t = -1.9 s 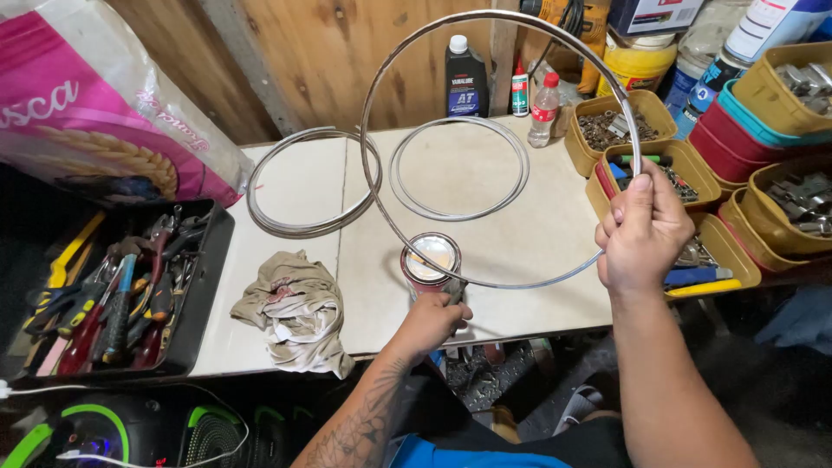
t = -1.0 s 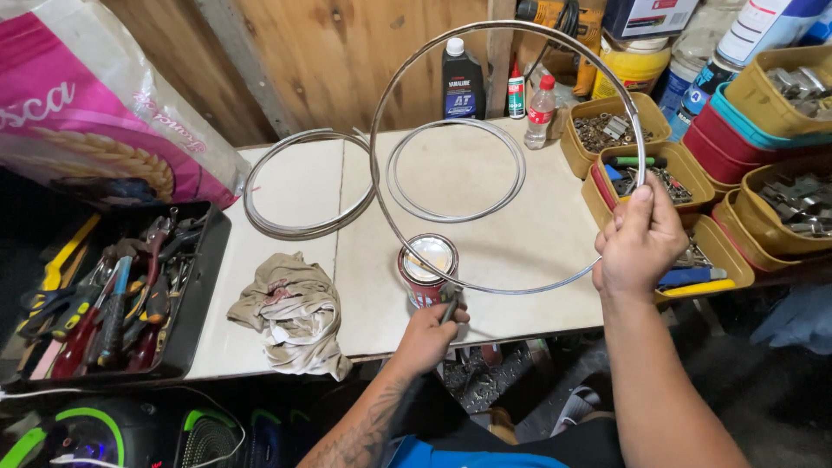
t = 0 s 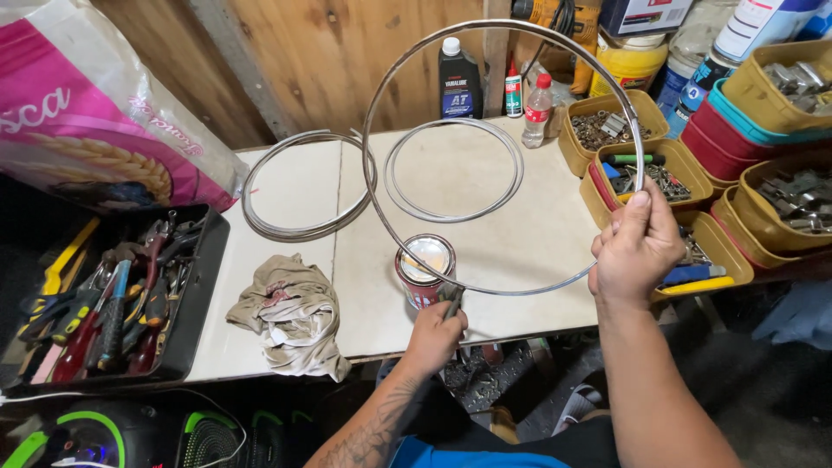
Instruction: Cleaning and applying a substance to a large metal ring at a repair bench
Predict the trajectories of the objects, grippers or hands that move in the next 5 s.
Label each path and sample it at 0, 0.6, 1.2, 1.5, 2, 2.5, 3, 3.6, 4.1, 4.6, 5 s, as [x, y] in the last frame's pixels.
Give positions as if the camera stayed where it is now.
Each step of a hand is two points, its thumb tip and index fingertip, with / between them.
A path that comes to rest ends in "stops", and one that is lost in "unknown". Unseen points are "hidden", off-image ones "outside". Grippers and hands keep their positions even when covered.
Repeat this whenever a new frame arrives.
left hand: [459, 323]/[464, 329] [454, 327]/[469, 323] [462, 320]/[472, 322] [464, 319]/[467, 327] [451, 333]/[468, 321] [461, 323]/[474, 322] [465, 317]/[471, 324] [455, 335]/[473, 323] [464, 330]/[480, 324] [467, 323]/[475, 327] [466, 323]/[471, 328]
right hand: [643, 198]/[641, 176] [640, 198]/[642, 178] [637, 200]/[637, 177] [639, 203]/[644, 182] [637, 204]/[643, 182] stops

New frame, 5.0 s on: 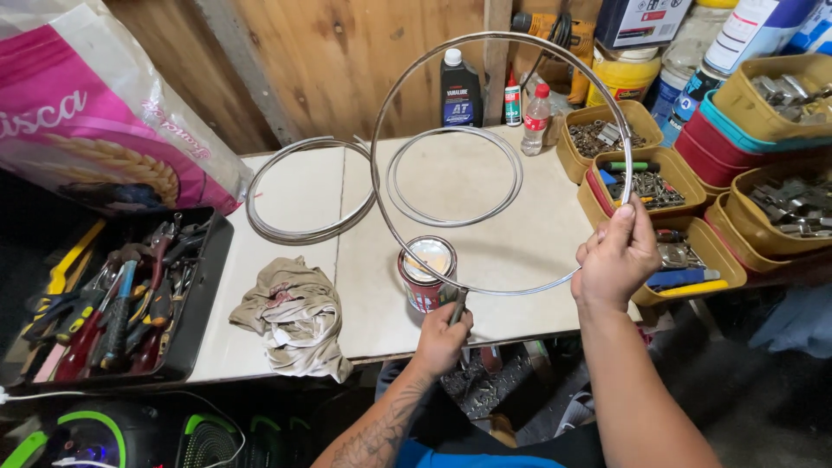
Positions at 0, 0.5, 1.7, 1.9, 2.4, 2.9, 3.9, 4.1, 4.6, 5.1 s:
large metal ring: [501, 164] [490, 157] [488, 155] [485, 158] [484, 159] [483, 159] [493, 156] stops
left hand: [465, 323]/[470, 327] [458, 326]/[472, 321] [458, 317]/[466, 322] [461, 321]/[467, 325] [456, 330]/[472, 321] [462, 323]/[476, 322] [449, 324]/[460, 320] [449, 326]/[460, 323] [457, 317]/[465, 319] [457, 313]/[453, 325]
right hand: [628, 210]/[629, 191] [616, 209]/[619, 190] [611, 212]/[614, 191] [611, 210]/[613, 190] [613, 216]/[616, 196] [611, 219]/[613, 198] [622, 186]/[614, 168] [624, 190]/[616, 175] stops

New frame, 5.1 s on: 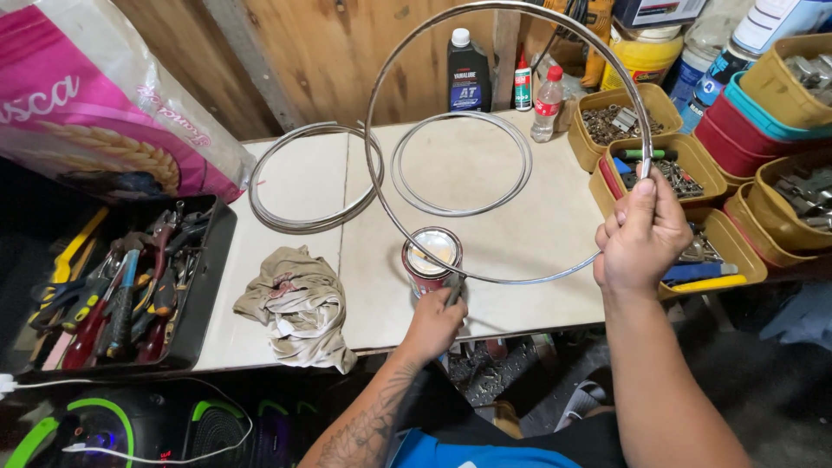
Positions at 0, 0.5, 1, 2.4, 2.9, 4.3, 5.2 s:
left hand: [462, 306]/[458, 317] [459, 318]/[472, 315] [469, 311]/[466, 319] [470, 309]/[474, 315] [469, 310]/[474, 316] [459, 318]/[475, 313] [470, 314]/[470, 324]
right hand: [648, 183]/[639, 165] [646, 187]/[642, 168] [645, 186]/[638, 167] [645, 193]/[638, 173] [648, 196]/[634, 185] [647, 203]/[632, 189] [646, 203]/[633, 189]

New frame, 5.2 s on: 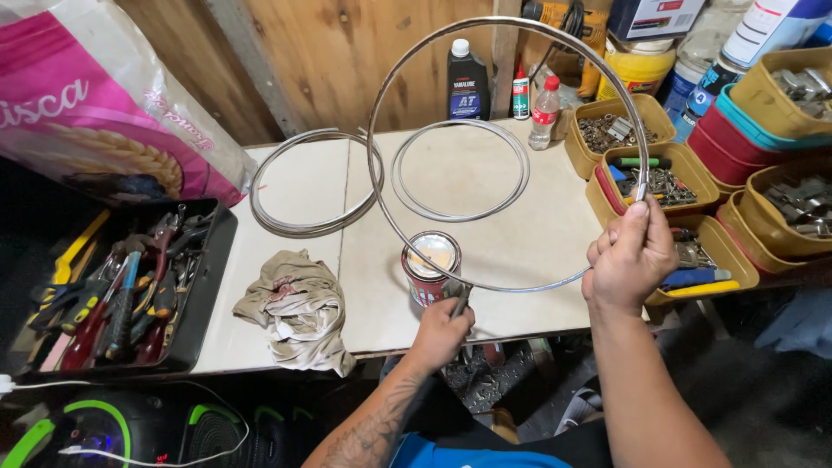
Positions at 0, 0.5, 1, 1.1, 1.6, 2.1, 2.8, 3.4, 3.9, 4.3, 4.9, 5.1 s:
large metal ring: [507, 155] [505, 154] [505, 154] [504, 154] [506, 154] [512, 157] [524, 152] [524, 158] [523, 162] [522, 161] [525, 167] [527, 170]
small dark hand tool: [460, 302] [447, 301] [451, 301] [450, 300] [452, 297] [450, 303] [398, 247] [448, 337] [463, 319] [466, 315] [466, 320] [467, 323]
small open red tin can: [430, 266] [430, 266] [430, 266] [430, 266] [430, 266] [430, 266] [436, 275] [437, 291] stops
left hand: [470, 316]/[470, 326] [459, 314]/[461, 319] [459, 317]/[466, 319] [463, 314]/[463, 323] [462, 316]/[461, 322] [459, 315]/[464, 320] [416, 269]/[411, 265] [456, 351]/[467, 346] [465, 338]/[478, 333] [472, 329]/[479, 334] [473, 334]/[474, 344] [472, 340]/[484, 335]
right hand: [641, 207]/[628, 193] [640, 178]/[630, 166] [643, 186]/[631, 172] [642, 186]/[630, 173] [641, 186]/[629, 172] [647, 189]/[633, 176] [661, 189]/[647, 175] [666, 198]/[652, 185] [671, 208]/[658, 195] [669, 209]/[658, 195] [674, 211]/[661, 196] [677, 216]/[663, 200]

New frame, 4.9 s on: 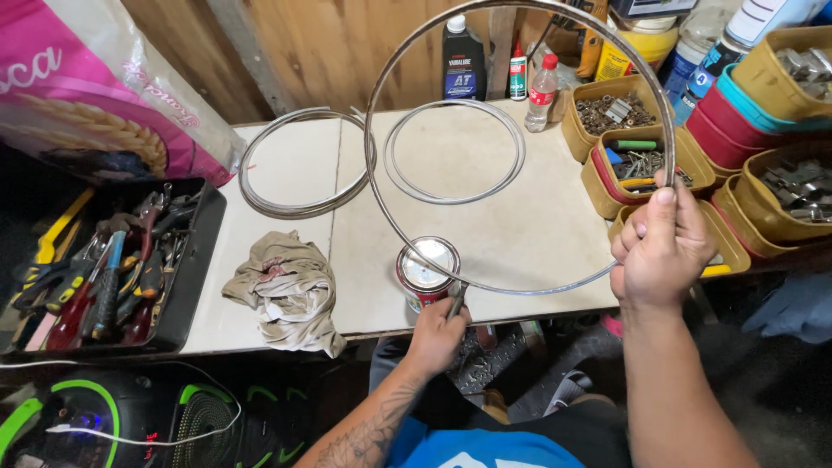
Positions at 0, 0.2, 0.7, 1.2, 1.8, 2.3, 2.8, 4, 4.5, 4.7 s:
right hand: [669, 192]/[656, 176] [671, 196]/[657, 180] [664, 203]/[654, 183] [665, 204]/[652, 184] [669, 210]/[660, 190] [665, 211]/[656, 188] [663, 214]/[654, 195] [664, 218]/[652, 199] stops

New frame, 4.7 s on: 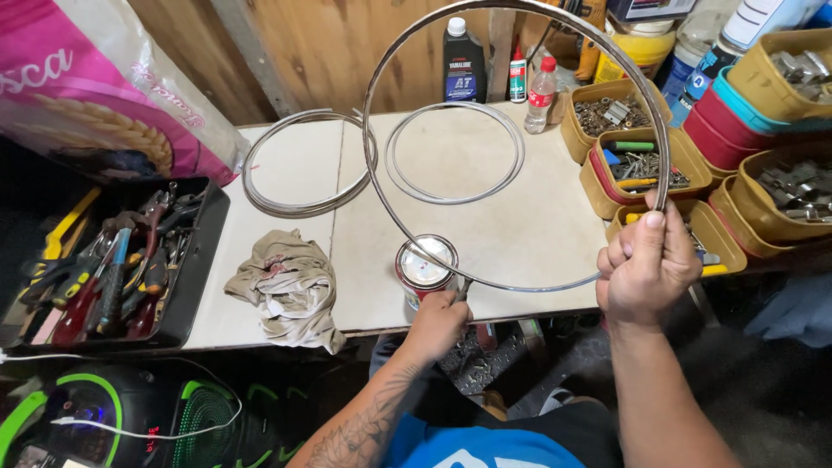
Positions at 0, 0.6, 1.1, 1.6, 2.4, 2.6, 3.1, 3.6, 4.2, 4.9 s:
small dark hand tool: [462, 291] [458, 306] [460, 301] [461, 296] [464, 292] [463, 288] [462, 298] [448, 307] [458, 296] [460, 291]
left hand: [463, 311]/[461, 322] [462, 325]/[477, 317] [464, 317]/[476, 317] [471, 312]/[469, 324] [474, 312]/[458, 323] [465, 309]/[468, 322] [468, 317]/[461, 327] [450, 322]/[463, 322] [462, 314]/[471, 319] [463, 313]/[468, 324]

